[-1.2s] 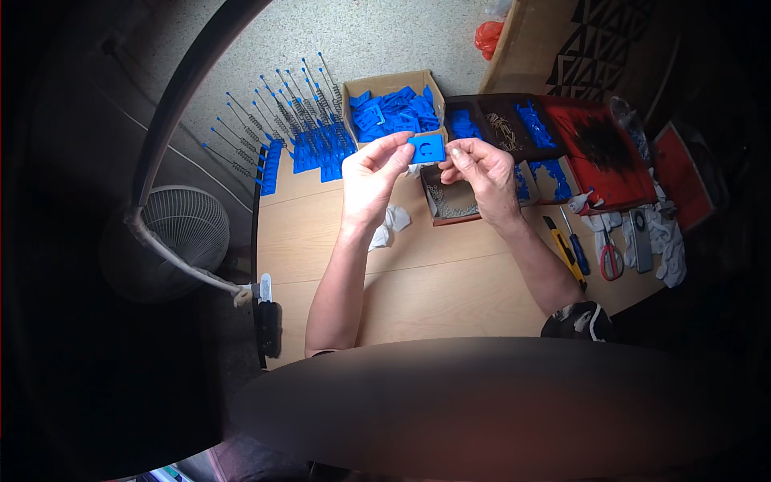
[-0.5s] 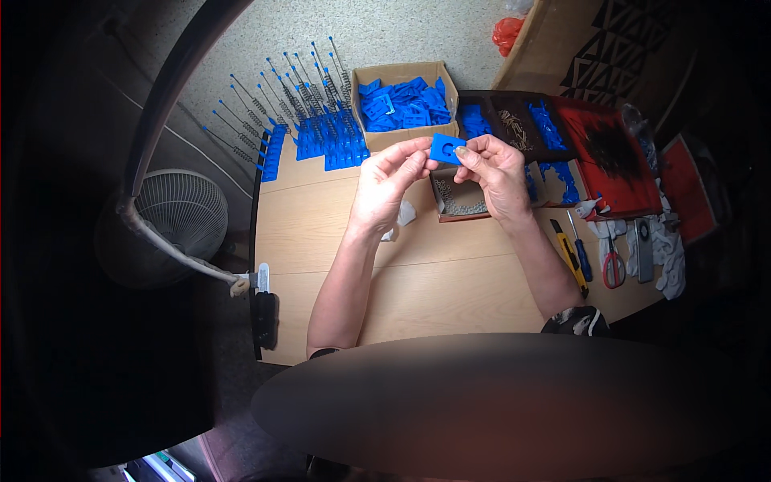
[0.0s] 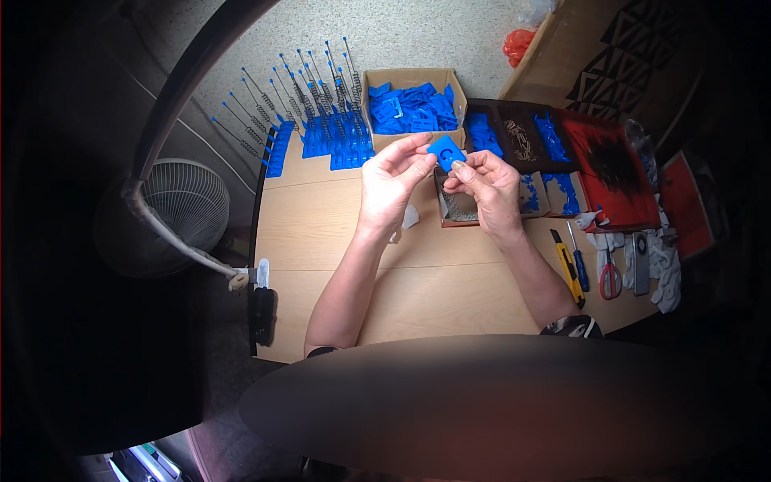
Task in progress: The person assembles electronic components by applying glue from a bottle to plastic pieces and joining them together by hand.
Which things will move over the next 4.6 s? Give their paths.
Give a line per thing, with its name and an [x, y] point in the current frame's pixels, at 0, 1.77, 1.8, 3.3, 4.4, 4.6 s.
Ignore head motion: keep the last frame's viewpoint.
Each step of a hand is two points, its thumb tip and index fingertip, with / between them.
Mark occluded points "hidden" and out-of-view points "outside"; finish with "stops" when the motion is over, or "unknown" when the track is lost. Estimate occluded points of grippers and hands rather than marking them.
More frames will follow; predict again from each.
blue plastic base plate: [447, 153] [280, 139] [279, 140] [295, 137] [514, 204] [515, 235]
left hand: [434, 159]/[426, 136] [274, 142]/[268, 121] [273, 142]/[268, 121] [268, 135]/[285, 124] [496, 214]/[499, 195] [503, 246]/[500, 212]
right hand: [460, 165]/[460, 165] [290, 123]/[290, 121] [289, 124]/[289, 123] [309, 128]/[313, 126] [521, 214]/[536, 202] [525, 249]/[541, 245]

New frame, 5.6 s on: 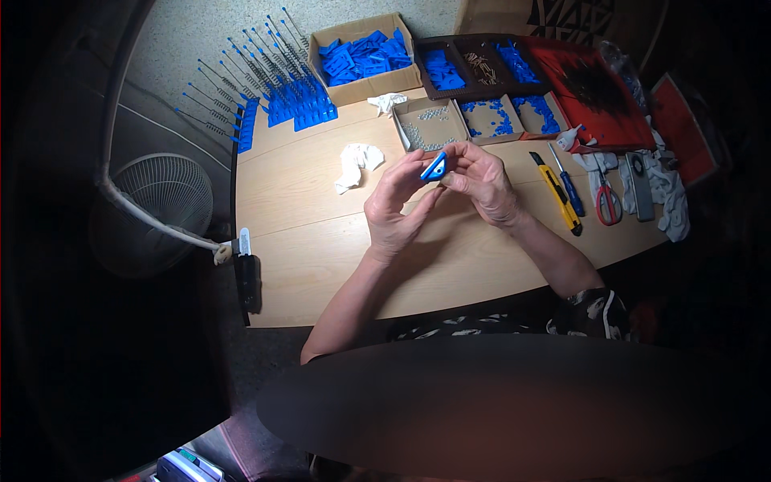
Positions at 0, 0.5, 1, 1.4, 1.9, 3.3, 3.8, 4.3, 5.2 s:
blue plastic base plate: [435, 167] [415, 181] [418, 195] [422, 208] [417, 207] [392, 206] [391, 204] [396, 206] [403, 198]
left hand: [435, 192]/[423, 162] [406, 192]/[401, 167] [412, 196]/[410, 181] [417, 207]/[409, 191] [412, 209]/[404, 192] [386, 216]/[385, 200] [387, 218]/[381, 202] [392, 219]/[384, 203] [396, 208]/[398, 196]
right hand: [448, 175]/[440, 154] [419, 193]/[412, 184] [428, 211]/[422, 178] [429, 224]/[419, 197] [423, 221]/[417, 197] [401, 209]/[393, 198] [400, 214]/[391, 199] [405, 217]/[396, 199] [407, 211]/[414, 203]

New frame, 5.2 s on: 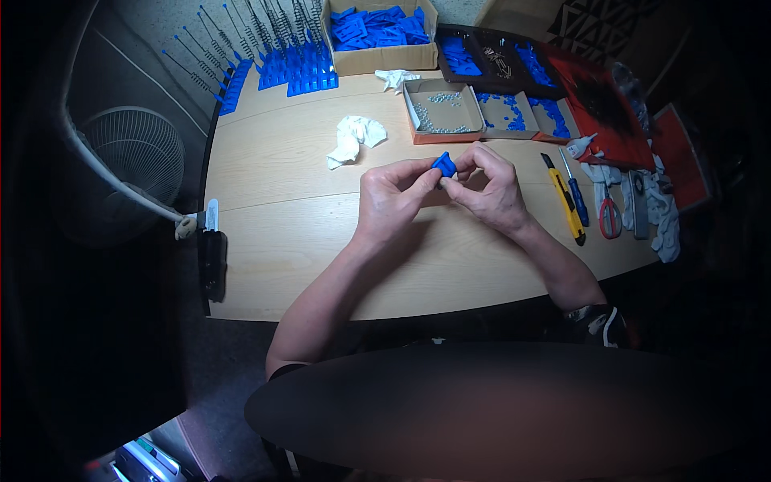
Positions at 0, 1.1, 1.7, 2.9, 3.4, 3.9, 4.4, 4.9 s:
blue plastic base plate: [443, 165] [499, 187] [485, 195] [364, 57] [337, 4] [330, 1] [328, 5] [491, 155]
left hand: [437, 175]/[438, 162] [507, 204]/[506, 176] [460, 162]/[446, 149] [360, 62]/[366, 52] [309, 14]/outside [310, 14]/outside [295, 6]/outside [497, 168]/[493, 148]
right hand: [447, 182]/[459, 173] [519, 187]/[502, 166] [505, 188]/[493, 157] [491, 214]/[473, 212] unknown

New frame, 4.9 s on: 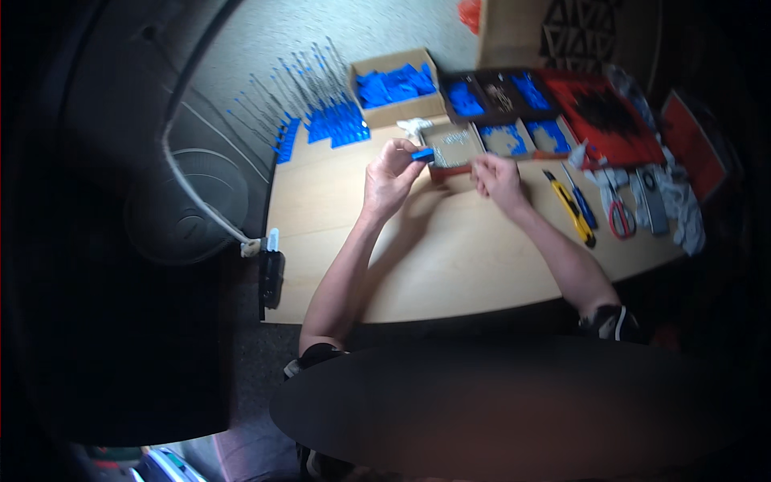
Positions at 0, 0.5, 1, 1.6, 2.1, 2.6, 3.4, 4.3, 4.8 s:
blue plastic base plate: [423, 155] [461, 194] [454, 192] [457, 195] [458, 192] [451, 198] stops
small blue plastic lever: hidden hidden hidden hidden hidden hidden hidden [474, 147] [432, 177]
left hand: [421, 161]/[415, 150] [461, 204]/[463, 191] [425, 196]/[422, 184] [457, 176]/[455, 158] [503, 144]/[498, 125] [570, 58]/[570, 59] [565, 53]/[562, 54] [471, 146]/[467, 137] [421, 183]/[415, 161]
right hand: [475, 167]/[469, 169] [487, 154]/[482, 153] [449, 166]/[449, 161] [464, 148]/[463, 148] [505, 120]/[502, 119] [527, 116]/[527, 121] [533, 115]/[533, 116] [486, 143]/[479, 144] [436, 183]/[438, 177]

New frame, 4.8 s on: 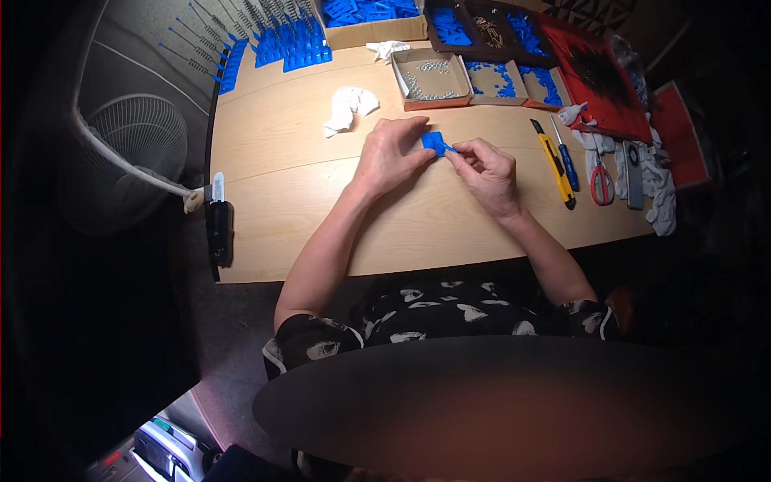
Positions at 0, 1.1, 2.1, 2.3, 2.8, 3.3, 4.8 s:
small blue plastic lever: [449, 148] [450, 122] [480, 107] [481, 106] [484, 103] [472, 121] [488, 126]
left hand: [432, 153]/[425, 121] [444, 128]/[442, 115] [470, 108]/[473, 92] unknown
right hand: [453, 156]/[457, 150] [453, 141]/[452, 134] [512, 20]/[498, 10] [512, 17]/[502, 8] [515, 1]/outside [511, 50]/[509, 42] [509, 124]/[502, 119]

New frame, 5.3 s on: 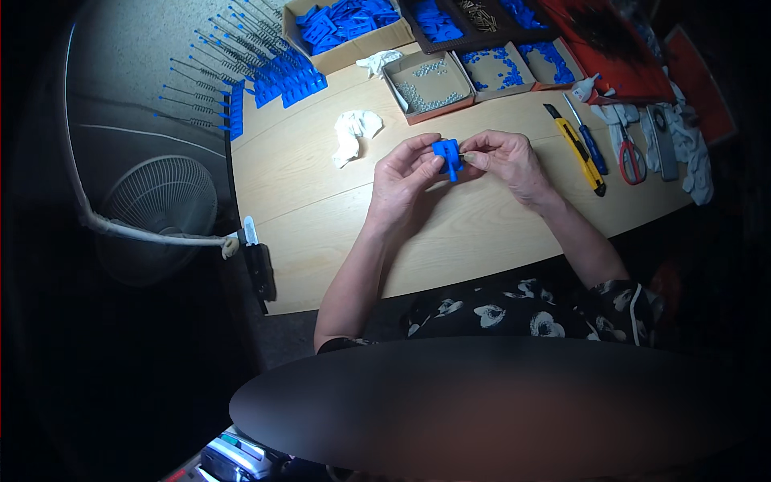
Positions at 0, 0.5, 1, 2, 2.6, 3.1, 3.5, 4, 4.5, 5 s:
blue plastic base plate: [446, 154] [415, 169] [433, 168] [486, 155] [516, 137] [518, 146] [458, 157] [461, 156] [462, 156] [456, 155]
small blue plastic lever: [452, 166] [421, 178] [438, 178] [490, 164] [515, 146] [522, 155] [459, 165] [463, 163] [464, 162] [457, 160]
left hand: [439, 160]/[437, 138] [405, 179]/[407, 154] [421, 173]/[422, 152] [459, 149]/[458, 133] [461, 72]/[463, 64] [459, 87]/[453, 85] [430, 155]/[416, 141] [443, 158]/[430, 141] [443, 166]/[428, 142] [441, 161]/[424, 137]
right hand: [469, 157]/[462, 154] [434, 166]/[428, 161] [453, 161]/[446, 156] [503, 144]/[491, 153] [533, 130]/[521, 136] [533, 140]/[523, 143] [474, 150]/[466, 152] stops

